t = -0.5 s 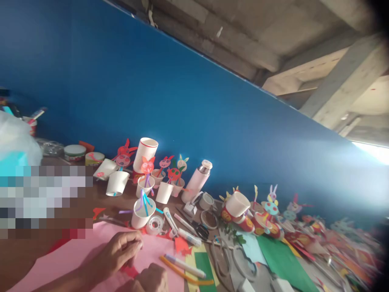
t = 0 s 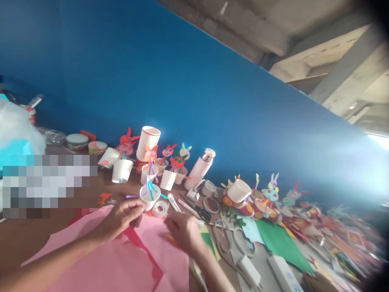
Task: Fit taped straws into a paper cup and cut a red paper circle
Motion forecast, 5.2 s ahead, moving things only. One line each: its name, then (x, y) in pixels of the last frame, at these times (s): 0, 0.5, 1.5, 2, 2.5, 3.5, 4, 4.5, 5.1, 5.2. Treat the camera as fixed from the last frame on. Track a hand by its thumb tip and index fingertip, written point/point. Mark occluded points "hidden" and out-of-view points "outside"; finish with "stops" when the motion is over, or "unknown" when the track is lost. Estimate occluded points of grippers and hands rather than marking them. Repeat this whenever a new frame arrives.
large pink paper sheet with scalloped cut edge: (97, 264) (97, 270) (75, 273) (82, 276) (93, 266) (84, 260) (84, 291) (98, 273) (99, 284) (94, 281)
small red paper rectangle: hidden hidden hidden hidden hidden (180, 242) (211, 200) (205, 197) (187, 232) (181, 236)
left hand: (146, 208)/(144, 219) (132, 254)/(140, 248) (114, 226)/(115, 235) (116, 215)/(117, 221) (123, 208)/(125, 213) (108, 191)/(108, 193) (129, 217)/(133, 224) outside/(143, 260) (131, 252)/(142, 238) (118, 228)/(126, 227)
right hand: (168, 223)/(167, 227) (174, 236)/(170, 242) (140, 287)/(141, 253) (150, 255)/(147, 251) outside/(129, 279) (189, 231)/(190, 236) (219, 201)/(216, 197) (216, 197)/(212, 193) (196, 214)/(192, 218) (191, 218)/(187, 223)

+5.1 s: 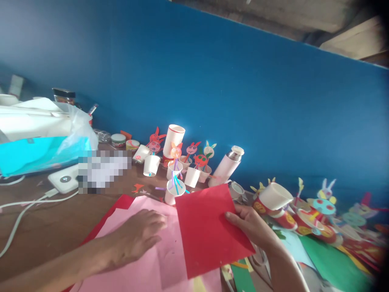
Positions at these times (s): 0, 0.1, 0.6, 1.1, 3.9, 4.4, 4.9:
large pink paper sheet with scalloped cut edge: (134, 260) (130, 256) (121, 257) (123, 232) (123, 232) (129, 204) (125, 201)
small red paper rectangle: (211, 231) (205, 234) (169, 240) (161, 255) (161, 245) (171, 213) hidden
orange paper sheet: hidden hidden hidden hidden hidden (168, 291) (164, 285)
large dark red paper sheet: (100, 227) (100, 227) (100, 227) (100, 227) (100, 227) (162, 270) (163, 245)
second pink paper sheet: (210, 282) (210, 282) (210, 282) (210, 282) (210, 282) (230, 265) (221, 237)
left hand: (160, 237)/(169, 227) (149, 214)/(155, 214) (139, 203)/(143, 200) (156, 254)/(165, 233) unknown
right hand: (224, 211)/(218, 215) (218, 214)/(212, 220) (184, 228)/(179, 227) (182, 244)/(187, 241) unknown

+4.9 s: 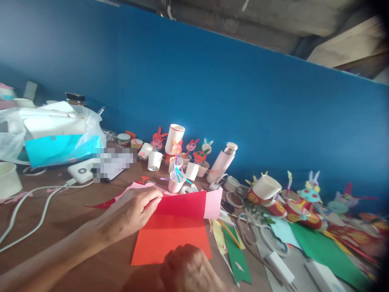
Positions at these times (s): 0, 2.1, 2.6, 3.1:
large pink paper sheet with scalloped cut edge: (134, 189) (134, 208) (131, 202) (131, 202)
small red paper rectangle: hidden (166, 215) (170, 196) (170, 196)
orange paper sheet: (170, 241) hidden (169, 230) (172, 230)
large dark red paper sheet: (170, 204) (105, 223) (107, 218) (107, 218)
second pink paper sheet: (213, 203) (204, 237) (210, 234) (210, 234)
pale yellow paper scrap: hidden (194, 239) (204, 250) (204, 250)
left hand: (159, 197)/(161, 204) (159, 242)/(157, 257) unknown

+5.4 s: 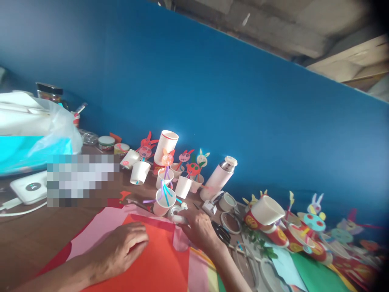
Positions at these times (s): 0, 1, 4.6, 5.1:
clear tape roll: (177, 213) (157, 253) hidden (166, 242)
left hand: (144, 239)/(138, 253) (148, 271)/(161, 231) unknown
right hand: (181, 223)/(178, 217) (182, 260)/(182, 253) unknown

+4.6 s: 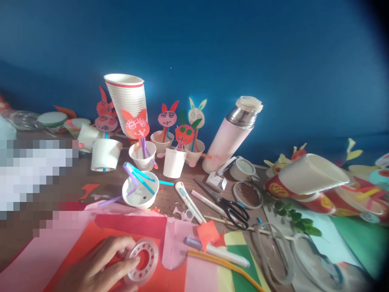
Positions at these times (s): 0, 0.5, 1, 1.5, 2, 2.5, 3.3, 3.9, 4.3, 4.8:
clear tape roll: hidden (140, 263) (137, 268) (135, 272) (135, 272) (137, 268) stops

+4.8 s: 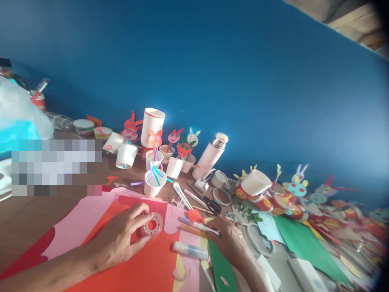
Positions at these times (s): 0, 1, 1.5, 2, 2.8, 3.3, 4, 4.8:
clear tape roll: (153, 225) (146, 227) (145, 226) (144, 228) (142, 230) (139, 233) (133, 231) (133, 231)
white marker with purple cap: (199, 226) (173, 194) (164, 198) (155, 210) (152, 215) (145, 216) (138, 223) (157, 234)
left hand: (149, 231)/(156, 220) (150, 230)/(155, 221) (147, 233)/(155, 219) (152, 231)/(152, 224) (151, 233)/(154, 223) (146, 222)/(147, 223) (144, 211)/(146, 235) (146, 235)/(152, 257)
right hand: (211, 230)/(207, 229) (194, 180)/(192, 185) (185, 182)/(185, 190) (171, 198)/(169, 199) (175, 194)/(175, 198) (180, 189)/(180, 195) (148, 211)/(153, 225) (140, 229)/(138, 260)

